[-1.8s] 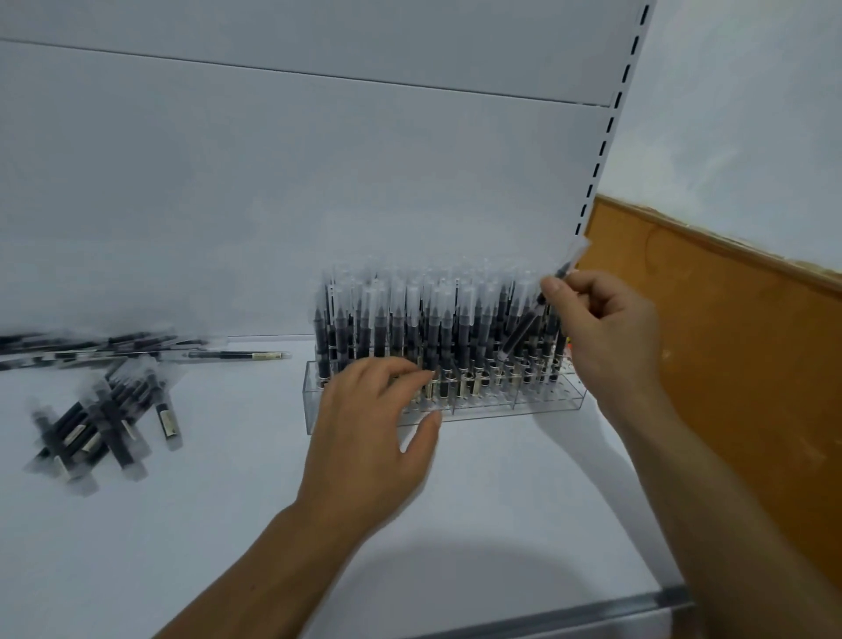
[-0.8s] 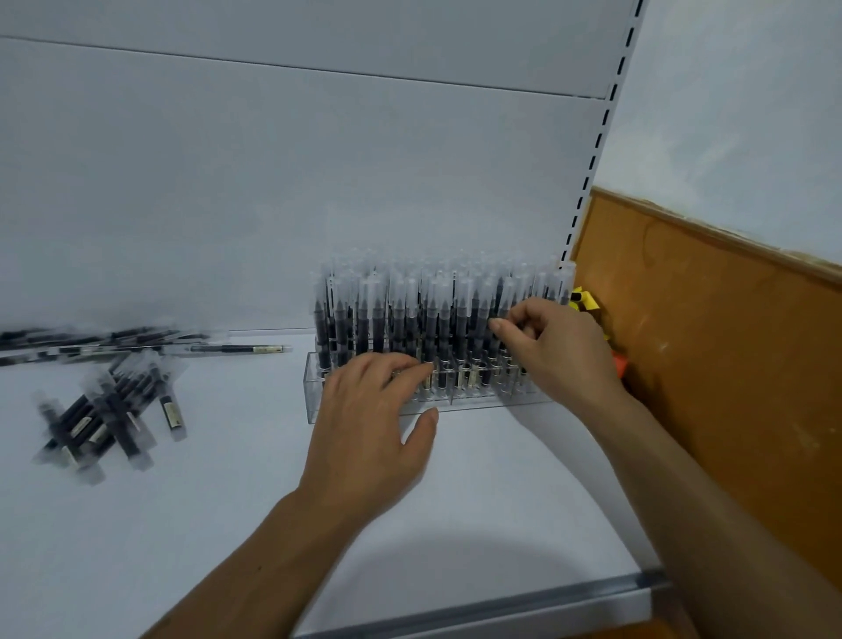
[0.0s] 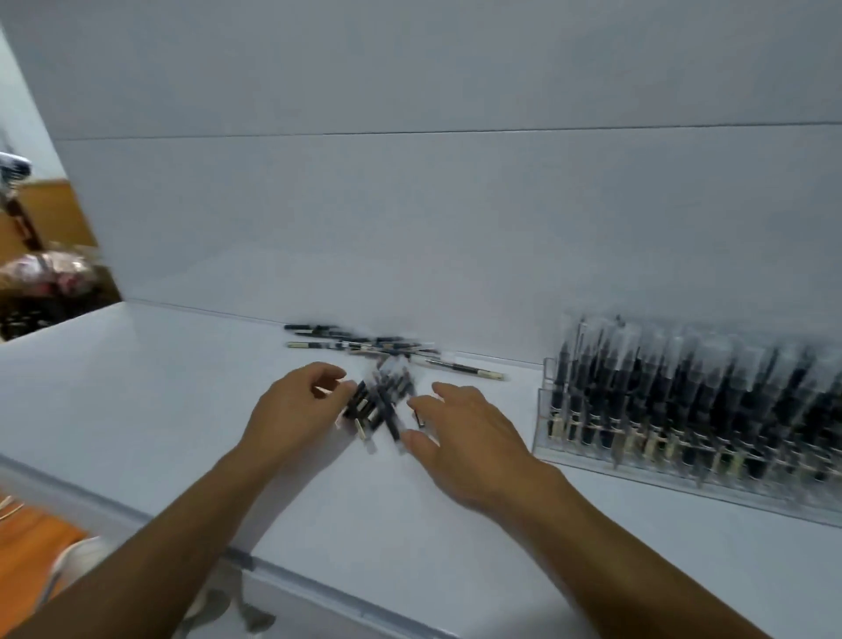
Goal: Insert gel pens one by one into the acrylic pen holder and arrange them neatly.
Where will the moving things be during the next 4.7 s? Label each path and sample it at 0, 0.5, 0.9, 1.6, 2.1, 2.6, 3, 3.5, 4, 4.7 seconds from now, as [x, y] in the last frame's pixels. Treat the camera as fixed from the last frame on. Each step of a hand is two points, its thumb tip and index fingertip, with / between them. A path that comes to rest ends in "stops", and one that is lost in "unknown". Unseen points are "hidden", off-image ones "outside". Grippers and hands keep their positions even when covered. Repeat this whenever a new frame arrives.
black gel pen with clear cap: [416, 404] [416, 404] [432, 392] [435, 383] [534, 362] [810, 448] outside outside outside [805, 413]
black gel pen with clear cap: [358, 422] [349, 417] [331, 403] [342, 358] [429, 351] [665, 400] [737, 487] [734, 462] [716, 452] [716, 453]
black gel pen with clear cap: [388, 415] [388, 415] [390, 408] [385, 393] [486, 386] [682, 452] [730, 467] [748, 456] [731, 452] [730, 457]
left hand: [355, 380]/[350, 378] [362, 383]/[336, 399] [359, 369]/[354, 377] [377, 330]/[379, 340] [462, 306]/[478, 308] [709, 369]/[710, 384] [765, 467]/[786, 459] [767, 496]/[792, 489] [747, 486]/[782, 485] [756, 490]/[788, 488]
right hand: [405, 425]/[406, 393] [422, 415]/[411, 421] [444, 394]/[437, 378] [447, 388]/[434, 389] [555, 389]/[534, 386] [805, 476]/[793, 477] [830, 496]/[822, 482] [835, 500]/[841, 476] outside [791, 413]/[813, 421]

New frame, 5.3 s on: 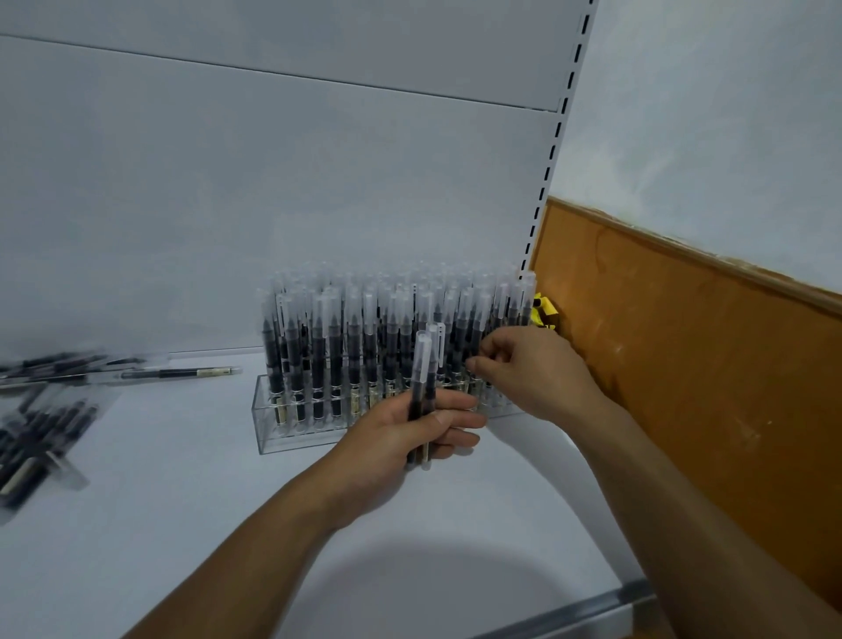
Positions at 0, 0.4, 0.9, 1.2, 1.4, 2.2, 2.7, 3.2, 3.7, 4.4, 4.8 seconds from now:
black gel pen with clear cap: [417, 395] [419, 397] [415, 395] [417, 396] [417, 396] [466, 360] [531, 306] [509, 344] hidden hidden hidden
black gel pen with clear cap: [430, 393] [433, 394] [536, 288] [504, 313] [491, 339] hidden hidden hidden hidden hidden hidden
left hand: [447, 414]/[467, 402] [447, 415]/[472, 406] [442, 424]/[470, 405] [443, 424]/[471, 407] [442, 424]/[473, 408] [467, 422]/[476, 386] [434, 420]/[435, 377] [431, 423]/[434, 380] [409, 423]/[423, 376] outside outside/[15, 346]
right hand: [464, 354]/[479, 366] [436, 377]/[433, 364] [540, 270]/[537, 270] [501, 288]/[505, 289] [485, 314]/[498, 321] [460, 341]/[455, 341] [519, 290]/[524, 302] [496, 335]/[523, 356] [482, 378]/[482, 362] outside/[16, 405] [87, 404]/[120, 365]

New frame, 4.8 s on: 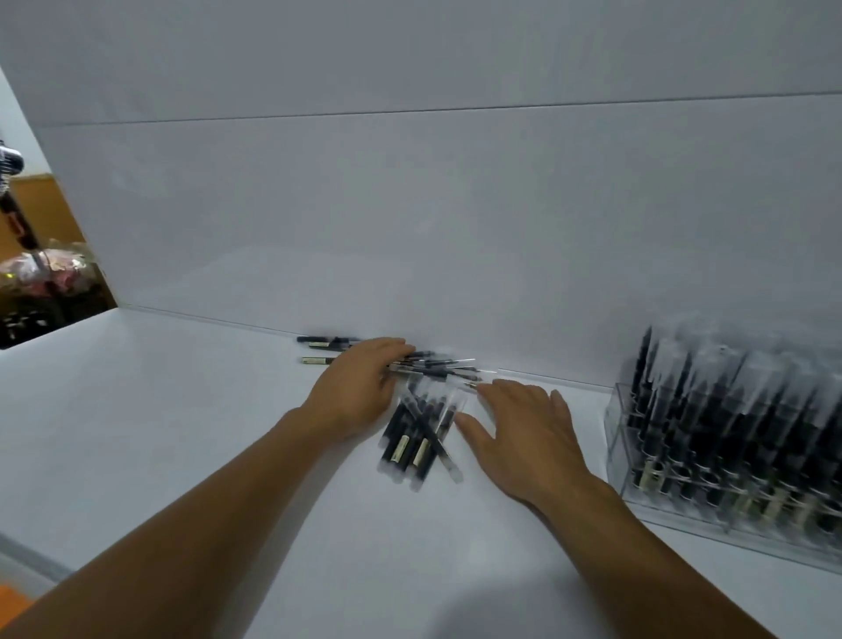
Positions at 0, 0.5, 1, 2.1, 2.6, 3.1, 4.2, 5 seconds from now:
black gel pen with clear cap: [476, 385] [483, 405] [420, 441] [516, 433] outside outside outside hidden
black gel pen with clear cap: hidden hidden hidden [441, 384] outside outside outside outside
black gel pen with clear cap: hidden [399, 365] [364, 360] [428, 344] [840, 419] outside outside outside
left hand: [391, 371]/[410, 343] [366, 354]/[381, 346] [367, 400]/[368, 402] [449, 398]/[439, 364] outside/[824, 440] outside outside outside
right hand: [461, 407]/[475, 376] [491, 406]/[483, 383] [408, 453]/[451, 469] [500, 418]/[508, 466] outside outside outside outside

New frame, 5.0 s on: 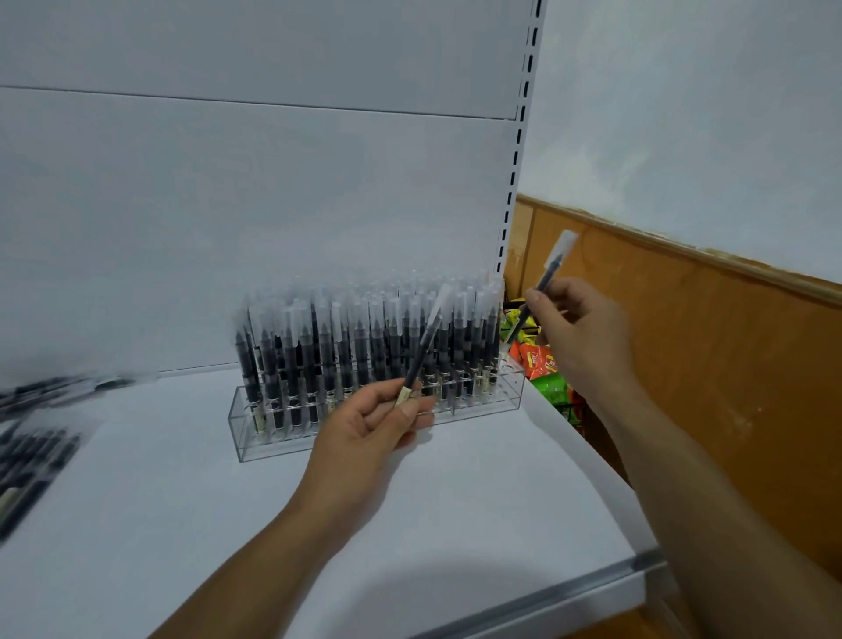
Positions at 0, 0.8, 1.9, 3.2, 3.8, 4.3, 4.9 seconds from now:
black gel pen with clear cap: [539, 290] [505, 344] hidden hidden hidden hidden hidden
black gel pen with clear cap: [424, 347] [427, 349] [433, 352] [249, 349] [243, 389] hidden hidden
left hand: [416, 403]/[420, 384] [419, 404]/[420, 383] [406, 405]/[422, 385] [262, 423]/[246, 385] [258, 421]/[250, 386] [166, 438]/[160, 382] outside
right hand: [529, 288]/[526, 287] [499, 330]/[507, 345] [443, 343]/[457, 346] [243, 335]/[253, 341] [235, 385]/[250, 388] [190, 430]/[192, 444] outside/[2, 495]

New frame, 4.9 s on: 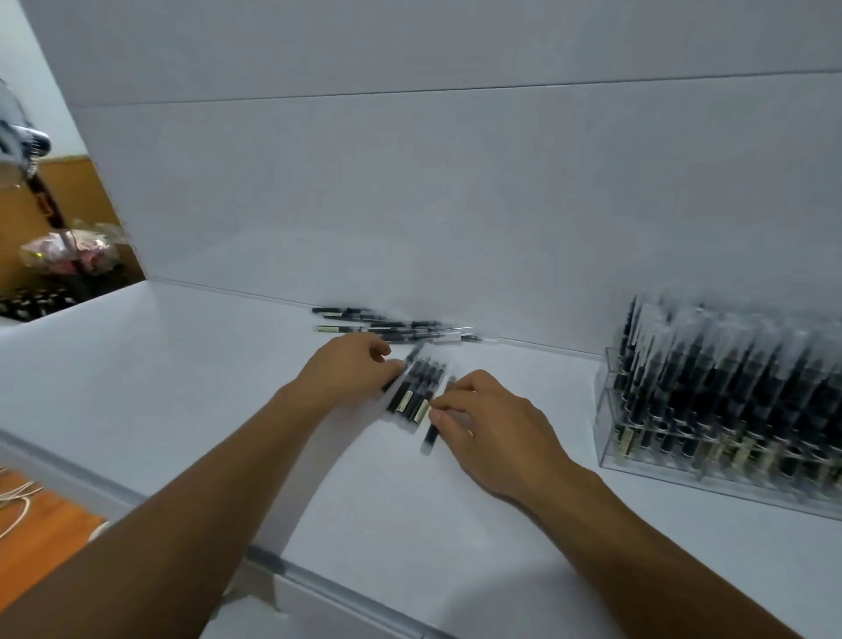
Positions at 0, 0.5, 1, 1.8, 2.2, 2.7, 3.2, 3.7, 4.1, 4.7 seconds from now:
black gel pen with clear cap: [439, 416] [456, 439] [469, 421] [604, 431] [784, 373] [674, 392] [665, 401] hidden hidden hidden
black gel pen with clear cap: hidden hidden [383, 380] [551, 396] [640, 455] [646, 440] [644, 440] [662, 447] [771, 382] [704, 406]
black gel pen with clear cap: hidden [388, 387] [372, 398] [531, 373] [624, 423] [629, 434] [627, 433] [641, 442] stops
black gel pen with clear cap: [403, 368] [388, 377] [385, 373] [379, 366] stops
left hand: [403, 361]/[390, 351] [410, 367]/[393, 362] [387, 376]/[384, 382] [545, 370]/[550, 375] [640, 445]/[649, 426] [643, 454]/[655, 436] [641, 452]/[653, 433] [655, 461]/[670, 446] [645, 453]/[656, 438] [654, 457]/[666, 434]
right hand: [433, 404]/[425, 405] [437, 417]/[455, 430] [465, 412]/[467, 409] [598, 433]/[604, 411] [776, 374]/[797, 384] [668, 390]/[686, 389] [658, 401]/[679, 410] [650, 438]/[664, 447] [763, 360]/[769, 374] [700, 406]/[714, 404]

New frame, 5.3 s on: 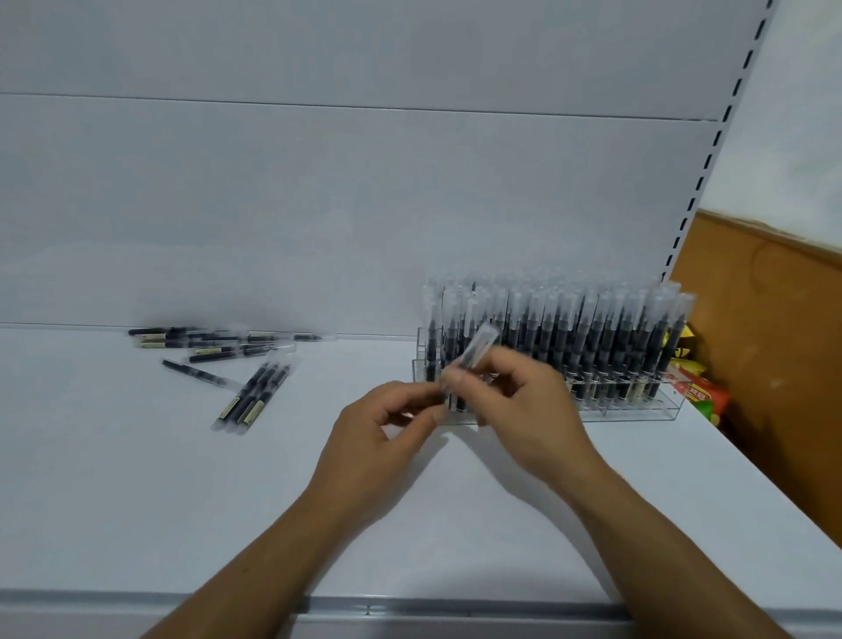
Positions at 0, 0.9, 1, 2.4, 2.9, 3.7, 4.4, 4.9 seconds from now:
black gel pen with clear cap: [459, 369] [484, 356] [484, 358] hidden hidden hidden hidden hidden
black gel pen with clear cap: [266, 397] [266, 397] [266, 397] [260, 388] [264, 392] [306, 366] [543, 313] [507, 353]
pair of black gel pens: [246, 395] [246, 395] [246, 395] [247, 391] [248, 388] [253, 352] [449, 383] [452, 377]
left hand: [439, 405]/[451, 383] [438, 408]/[421, 353] [438, 407]/[421, 352] [264, 392]/[253, 390] [265, 387]/[258, 388] [268, 351]/[260, 329] [456, 399]/[451, 364] [458, 399]/[454, 364]
right hand: [448, 372]/[450, 378] [474, 351]/[494, 363] [478, 355]/[491, 363] [252, 402]/[252, 386] [255, 396]/[245, 382] [315, 383]/[313, 363] [531, 325]/[539, 314] [500, 349]/[508, 347]

